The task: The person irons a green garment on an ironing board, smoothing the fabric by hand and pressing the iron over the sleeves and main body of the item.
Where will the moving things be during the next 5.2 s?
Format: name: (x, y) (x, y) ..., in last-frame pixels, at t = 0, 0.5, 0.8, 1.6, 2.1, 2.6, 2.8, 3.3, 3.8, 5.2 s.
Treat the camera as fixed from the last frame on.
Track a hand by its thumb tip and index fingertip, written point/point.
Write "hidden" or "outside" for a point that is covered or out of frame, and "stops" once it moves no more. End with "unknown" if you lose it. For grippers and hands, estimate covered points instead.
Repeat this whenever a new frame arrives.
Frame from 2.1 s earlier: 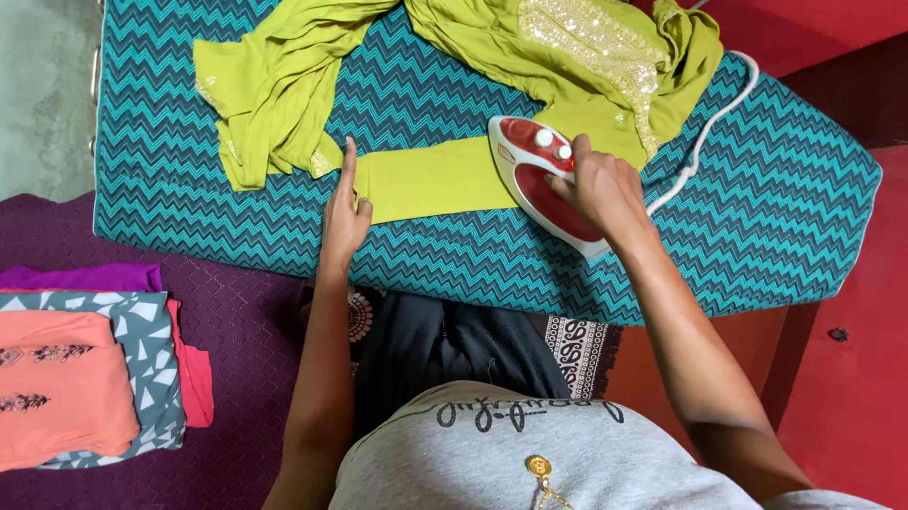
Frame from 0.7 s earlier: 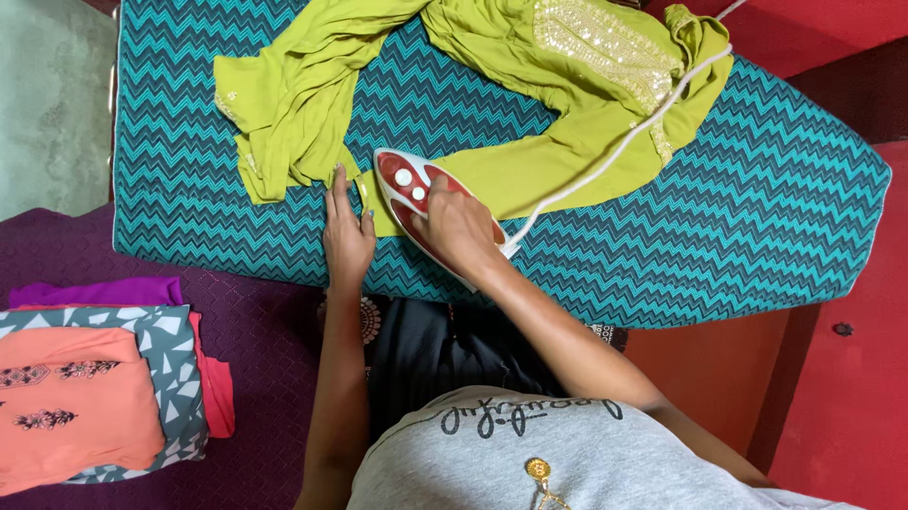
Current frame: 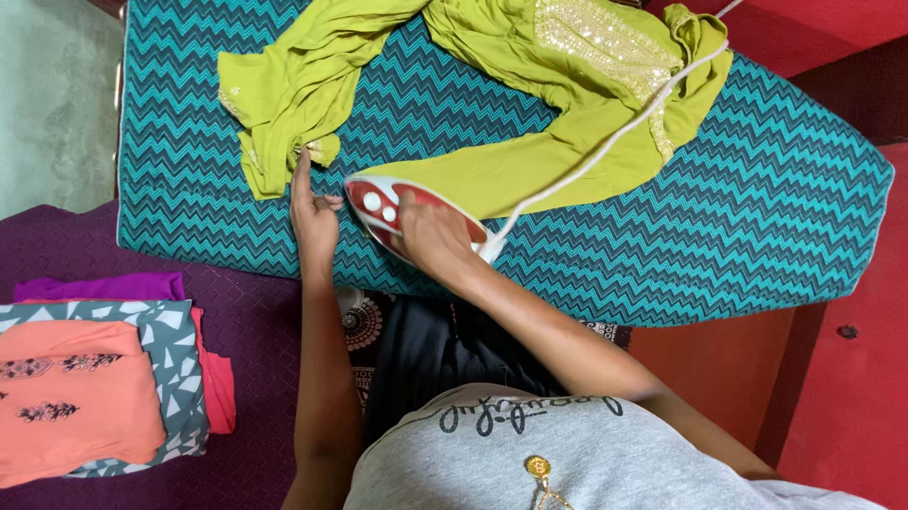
red and white iron: (414, 224) (458, 217) (502, 225) (580, 205) (589, 192) (737, 253) (807, 196) (807, 229) (800, 238) (800, 238)
green embroidered tunic: (497, 51) (492, 52) (493, 46) (493, 46) (493, 46) (493, 46) (500, 39) (509, 43) (511, 57) (499, 97)
left hand: (320, 201)/(304, 148) (373, 190)/(371, 159) (425, 196)/(411, 162) (432, 193)/(412, 159) (436, 194)/(415, 159) (482, 208)/(474, 175) (535, 218)/(537, 191) (528, 254)/(531, 246) (551, 297)/(546, 290) (533, 217)/(520, 204)
right hand: (398, 229)/(412, 201) (448, 217)/(476, 199) (496, 221)/(525, 204) (585, 206)/(613, 185) (597, 193)/(626, 168) (746, 249)/(774, 236) (818, 214)/(845, 209) (769, 249)/(804, 270) (659, 237)/(660, 239) (692, 285)/(690, 290)

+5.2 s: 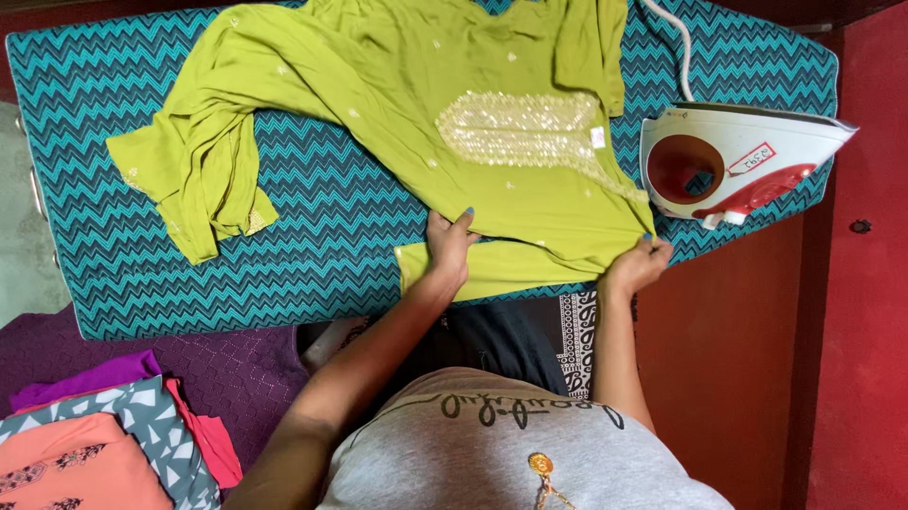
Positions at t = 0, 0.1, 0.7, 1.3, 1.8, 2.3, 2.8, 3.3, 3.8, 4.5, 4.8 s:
red and white iron: (738, 162) (738, 162) (737, 154) (561, 162) (551, 204) (510, 211) (489, 206) (433, 189) (399, 181) (356, 190) (363, 168)
green embroidered tunic: (400, 99) (402, 103) (397, 101) (395, 116) (391, 112) (394, 97) (376, 116) (364, 113) (358, 117) (361, 118) (352, 118)
left hand: (466, 209)/(453, 199) (462, 206)/(450, 203) (397, 180)/(393, 183) (533, 255)/(538, 233) (497, 246)/(497, 238) (364, 124)/(351, 119) (274, 159)/(261, 145) (196, 166)/(215, 141) (129, 184)/(95, 175) (153, 199)/(112, 189) (252, 161)/(214, 133)
right hand: (647, 235)/(645, 241) (652, 241)/(651, 248) (684, 194)/(729, 189) (602, 179)/(606, 142) (551, 222)/(564, 169) (518, 230)/(520, 184) (494, 220)/(509, 188) (438, 200)/(429, 150) (396, 192)/(409, 154) (356, 194)/(369, 169) (369, 174)/(382, 140)

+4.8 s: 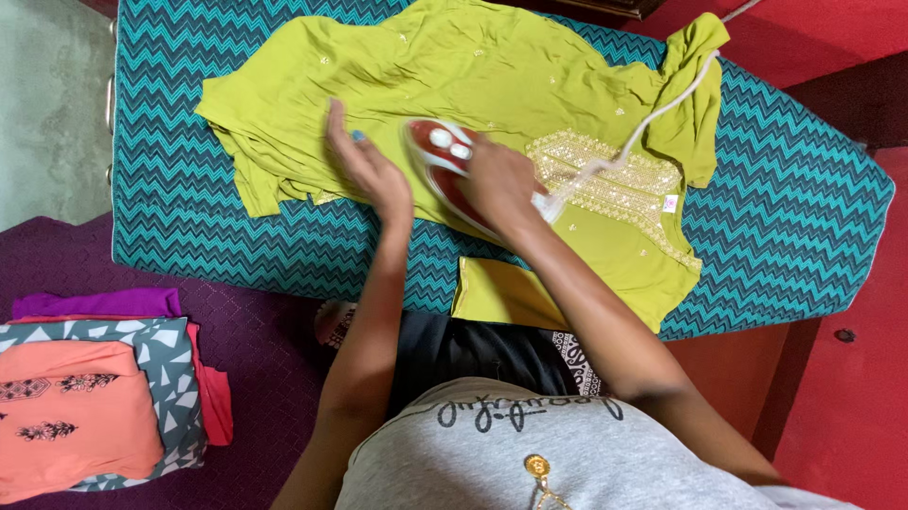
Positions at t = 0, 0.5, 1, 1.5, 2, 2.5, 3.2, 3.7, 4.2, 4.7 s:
red and white iron: (463, 174) (526, 132) (589, 180) (618, 154) (677, 156) (679, 175) (686, 155) (652, 189) (663, 139) (623, 106)
left hand: (363, 138)/(339, 103) (479, 168)/(469, 130) (508, 171)/(484, 132) (506, 171)/(481, 132) (507, 168)/(480, 133) (611, 100)/(607, 73) (678, 37)/(694, 12) (561, 105)/(548, 65) (524, 63)/(508, 35) (511, 11)/(510, 5)
right hand: (464, 180)/(485, 152) (531, 133)/(561, 112) (602, 177)/(632, 164) (631, 150)/(659, 135) (688, 158)/(719, 144) (691, 174)/(724, 170) (700, 147)/(739, 144) (666, 195)/(694, 172) (676, 138)/(706, 116) (630, 108)/(652, 77)

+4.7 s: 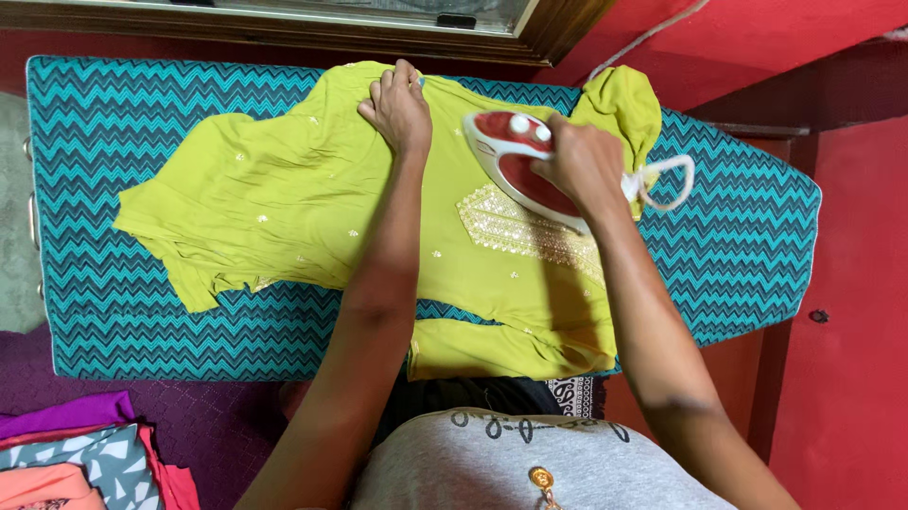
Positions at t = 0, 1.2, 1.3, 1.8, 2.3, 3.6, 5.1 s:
red and white iron: (532, 167) (576, 186) (602, 209) (606, 253) (644, 295) (780, 269) (780, 269)
green embroidered tunic: (380, 187) (385, 190) (385, 190) (385, 190) (385, 190) (385, 190) (480, 209)
left hand: (417, 82)/(414, 77) (469, 208)/(434, 178) (469, 208)/(434, 179) (471, 210)/(436, 180) (470, 212)/(437, 182) (502, 312)/(493, 260) (513, 285)/(521, 258)
right hand: (539, 167)/(554, 136) (583, 179)/(608, 154) (609, 198)/(640, 172) (616, 249)/(646, 229) (653, 294)/(692, 276) (599, 264)/(639, 252) (565, 234)/(572, 206)

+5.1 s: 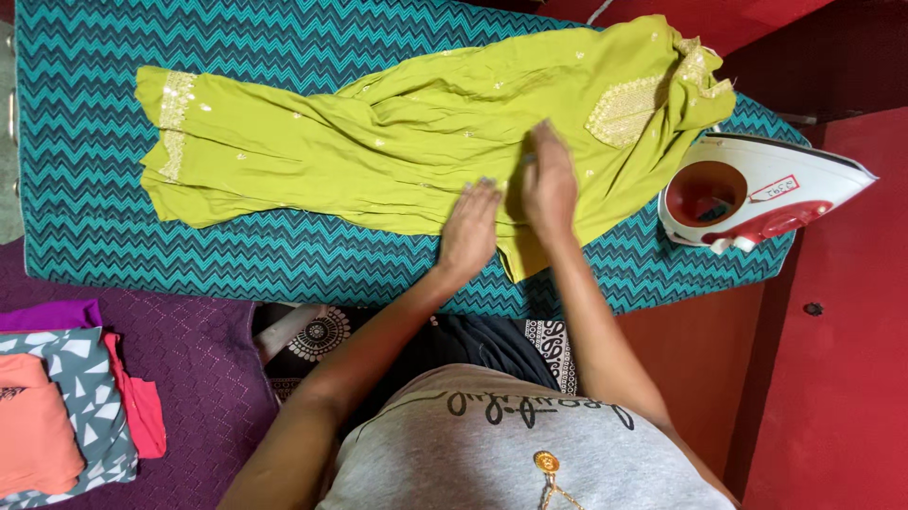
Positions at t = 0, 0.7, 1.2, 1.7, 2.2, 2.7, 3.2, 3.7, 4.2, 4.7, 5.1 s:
red and white iron: (755, 190) (755, 190) (756, 185) (607, 129) (493, 178) (441, 128) (432, 206) (472, 178) (489, 111) (472, 102) (440, 130)
green embroidered tunic: (461, 142) (462, 141) (457, 140) (455, 148) (450, 137) (443, 135) (439, 131) (440, 131) (435, 130) (418, 118) (422, 127)
left hand: (487, 215)/(497, 188) (474, 228)/(470, 215) (475, 230)/(469, 219) (389, 92)/(389, 81) (383, 74)/(372, 63) (351, 31)/(350, 16) (366, 32)/(357, 24) (367, 11)/(345, 12) (354, 7)/(343, 4) (407, 139)/(402, 111) (410, 234)/(416, 225)
right hand: (539, 155)/(547, 125) (628, 223)/(649, 228) (712, 212)/(762, 219) (643, 151)/(656, 112) (510, 187)/(520, 152) (449, 120)/(459, 98) (434, 216)/(446, 192) (481, 168)/(503, 152) (492, 99)/(521, 84) (483, 100)/(507, 76) (449, 133)/(470, 107)

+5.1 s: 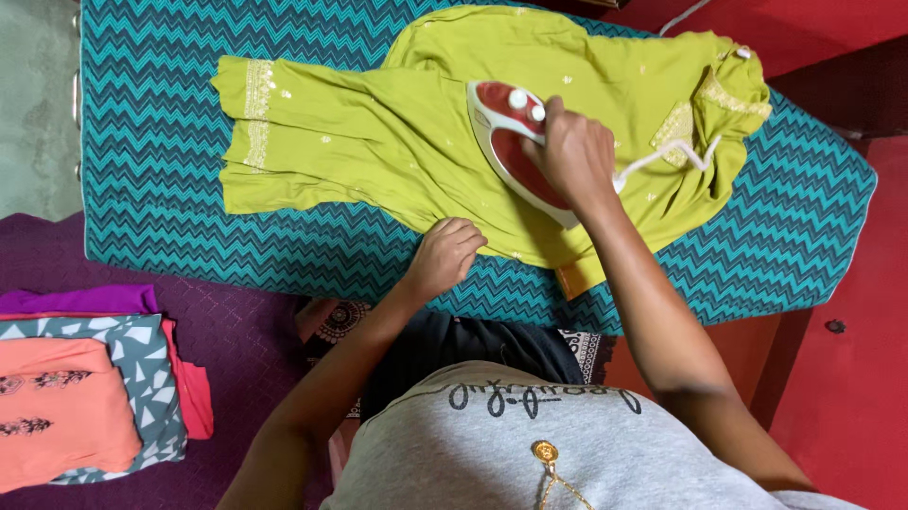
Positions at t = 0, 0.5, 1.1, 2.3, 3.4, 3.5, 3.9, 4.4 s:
red and white iron: (522, 150) (522, 194) (470, 192) (501, 218) (458, 165) (455, 152) (458, 121) (482, 84)
green embroidered tunic: (497, 142) (500, 144) (498, 144) (479, 158) (475, 148) (473, 146) (458, 140) (458, 140)
left hand: (474, 248)/(481, 239) (461, 271)/(460, 262) (366, 182)/(359, 188) (311, 127)/(303, 120) (300, 1)/outside outside (387, 60)/(375, 16) (409, 115)/(367, 83)
right hand: (526, 151)/(552, 127) (522, 198)/(540, 169) (472, 198)/(494, 171) (502, 213)/(525, 193) (459, 160)/(486, 141) (457, 141)/(485, 126) (458, 108)/(485, 91) (484, 62)/(513, 48)

